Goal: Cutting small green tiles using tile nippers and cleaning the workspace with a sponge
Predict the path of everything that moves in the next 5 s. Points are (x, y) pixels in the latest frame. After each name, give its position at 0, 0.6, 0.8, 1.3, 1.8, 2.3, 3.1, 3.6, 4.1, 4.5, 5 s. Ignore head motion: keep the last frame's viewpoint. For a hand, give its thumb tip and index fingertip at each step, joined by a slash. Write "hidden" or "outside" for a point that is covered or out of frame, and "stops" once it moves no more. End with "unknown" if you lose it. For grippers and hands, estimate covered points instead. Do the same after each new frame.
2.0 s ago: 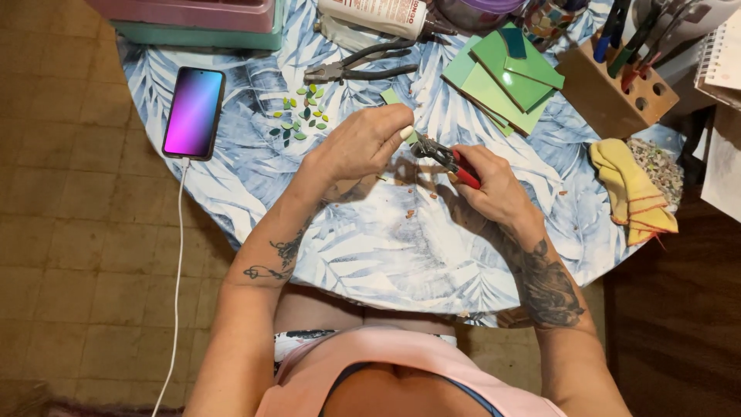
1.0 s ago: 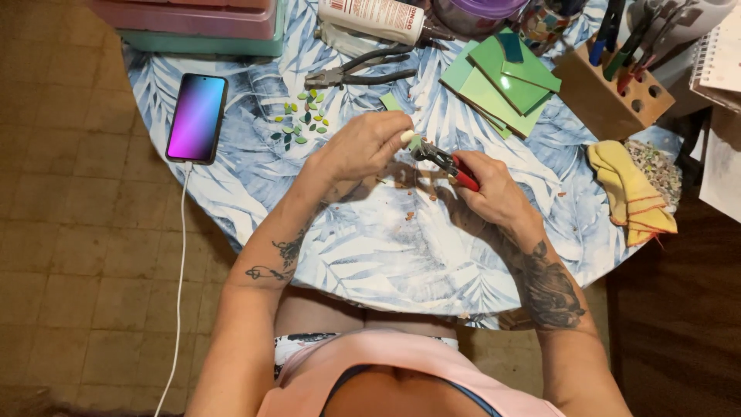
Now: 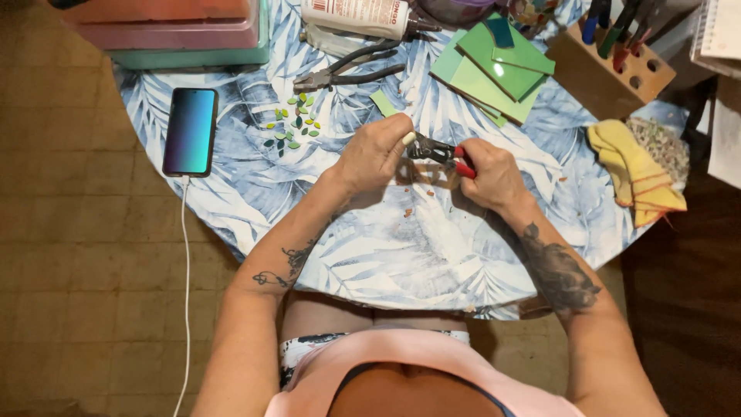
right hand: (465, 171)/(458, 155) (455, 176)/(448, 144) (454, 178)/(446, 145) (457, 178)/(446, 149) (456, 178)/(446, 145) (459, 179)/(447, 147) (462, 175)/(452, 146) stops

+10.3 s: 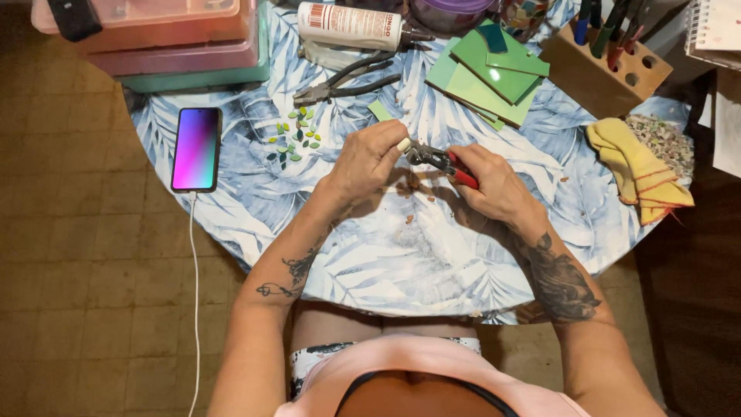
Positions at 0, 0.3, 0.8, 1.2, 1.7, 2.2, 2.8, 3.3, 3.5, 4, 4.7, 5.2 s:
red-handled tile nippers: (445, 162) (445, 163) (449, 161) (449, 161) (448, 160) (447, 162) (449, 162) (448, 164) (447, 164) (449, 163) (446, 160) (461, 141)
small green tile piece: (409, 148) (409, 150) (411, 146) (415, 150) (413, 148) (413, 149) (414, 150) (411, 153) (410, 154) (413, 153) (411, 146) (394, 126)
left hand: (405, 144)/(403, 152) (406, 145)/(400, 154) (404, 141)/(403, 151) (407, 143)/(405, 154) (409, 142)/(405, 151) (410, 143)/(404, 154) (411, 144)/(405, 156) (407, 151)/(404, 154) (407, 151)/(402, 155) (407, 152)/(407, 156) (405, 138)/(402, 151) (392, 119)/(391, 129)
right hand: (458, 185)/(448, 151) (456, 185)/(447, 153) (463, 183)/(452, 154) (471, 185)/(460, 166) (461, 185)/(452, 153) (461, 185)/(451, 154) (466, 183)/(454, 160) (458, 186)/(448, 154) (460, 185)/(449, 156) (466, 184)/(454, 162) (460, 185)/(452, 161) (465, 167)/(462, 143)

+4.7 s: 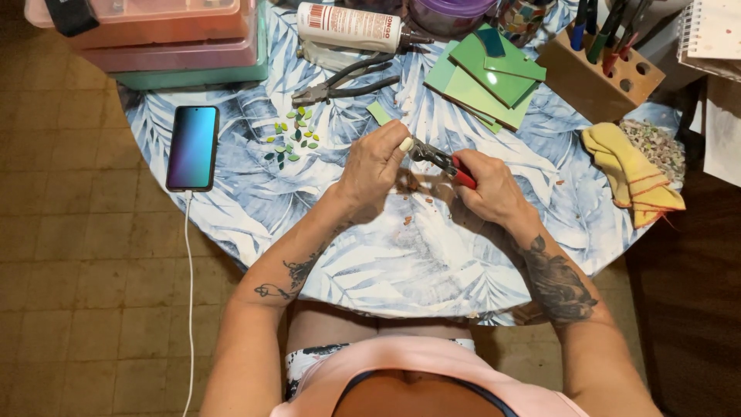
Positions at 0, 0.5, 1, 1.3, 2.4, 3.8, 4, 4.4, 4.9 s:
red-handled tile nippers: (445, 162) (460, 143) (465, 142) (463, 141) (451, 141) (256, 98) (266, 102) (320, 115) (323, 105)
small green tile piece: (411, 147) (394, 128) (387, 123) (386, 120) hidden hidden hidden hidden hidden
light green tile strip: (380, 114) (380, 114) (380, 114) (380, 114) (380, 114) (380, 114) (380, 114) (379, 118) (356, 102)
left hand: (406, 139)/(403, 152) (392, 120)/(391, 130) (386, 120)/(392, 112) (381, 131)/(391, 112) (390, 141)/(377, 87) (254, 99)/(257, 86) (262, 92)/(269, 86) (326, 116)/(350, 113) (318, 95)/(351, 97)
right hand: (458, 187)/(451, 163) (463, 169)/(461, 145) (468, 164)/(465, 138) (466, 164)/(464, 138) (465, 167)/(460, 142) (421, 179)/(420, 172) (391, 136)/(406, 123) (396, 122)/(400, 112) (539, 145)/(546, 124)

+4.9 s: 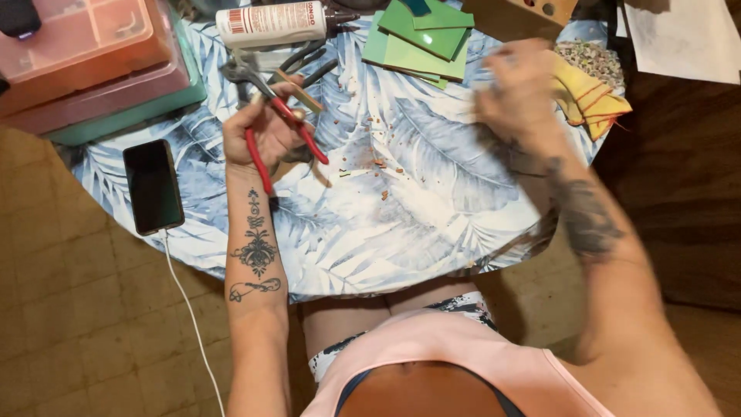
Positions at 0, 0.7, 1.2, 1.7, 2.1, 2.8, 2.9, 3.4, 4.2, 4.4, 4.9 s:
red-handled tile nippers: (267, 104) (211, 117) (205, 124) (203, 122) (205, 118) (205, 119) (208, 119) (216, 113) stops
light green tile strip: (299, 93) (228, 90) (225, 102) (221, 95) (222, 91) (216, 92) (218, 93) (233, 88) (231, 88) (233, 87) (237, 88)
yellow cloth: (588, 97) (511, 83) (297, 228) (408, 130) (523, 96) (311, 114) (318, 97) (393, 93) (382, 108) (413, 162) (420, 164)
left hand: (259, 96)/(292, 89) (190, 102)/(213, 84) (175, 104)/(196, 91) (179, 102)/(196, 85) (189, 103)/(206, 84) (190, 106)/(204, 85) (193, 107)/(207, 91) (204, 105)/(218, 87) (201, 104)/(216, 83) (203, 104)/(219, 85) (206, 105)/(222, 86)
right hand: (484, 88)/(485, 66) (520, 126)/(518, 86) (304, 269)/(276, 251) (398, 171)/(391, 142) (504, 128)/(496, 98) (307, 161)/(289, 128) (310, 135)/(297, 106) (355, 120)/(372, 92) (377, 135)/(365, 109) (398, 139)/(385, 139) (414, 72)/(429, 37)

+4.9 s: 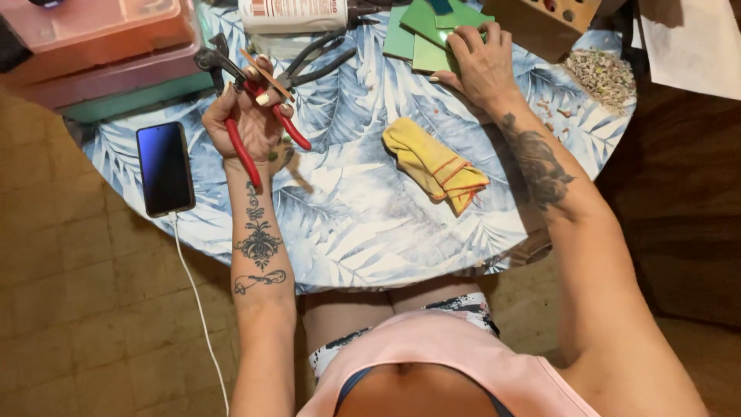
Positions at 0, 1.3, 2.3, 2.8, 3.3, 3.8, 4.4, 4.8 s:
red-handled tile nippers: (243, 100) (261, 101) (267, 100) (252, 104) (229, 104) stops
light green tile strip: (266, 75) (288, 81) (290, 82) (273, 75) (244, 75) stops
yellow cloth: (434, 164) (483, 103) (533, 63) (545, 73) (478, 117) (391, 197) (539, 118) (573, 75)
left hand: (231, 91)/(249, 73) (250, 92)/(270, 73) (253, 92)/(274, 72) (239, 91)/(258, 66) (212, 91)/(226, 71) (214, 87)/(228, 60) (219, 88)/(231, 60) (216, 90)/(233, 67)
right hand: (434, 73)/(453, 38) (474, 123)/(471, 106) (516, 93)/(523, 68) (539, 103)/(540, 79) (453, 145)/(455, 126) (406, 215)/(385, 208) (547, 137)/(531, 126) (572, 97)/(554, 82)

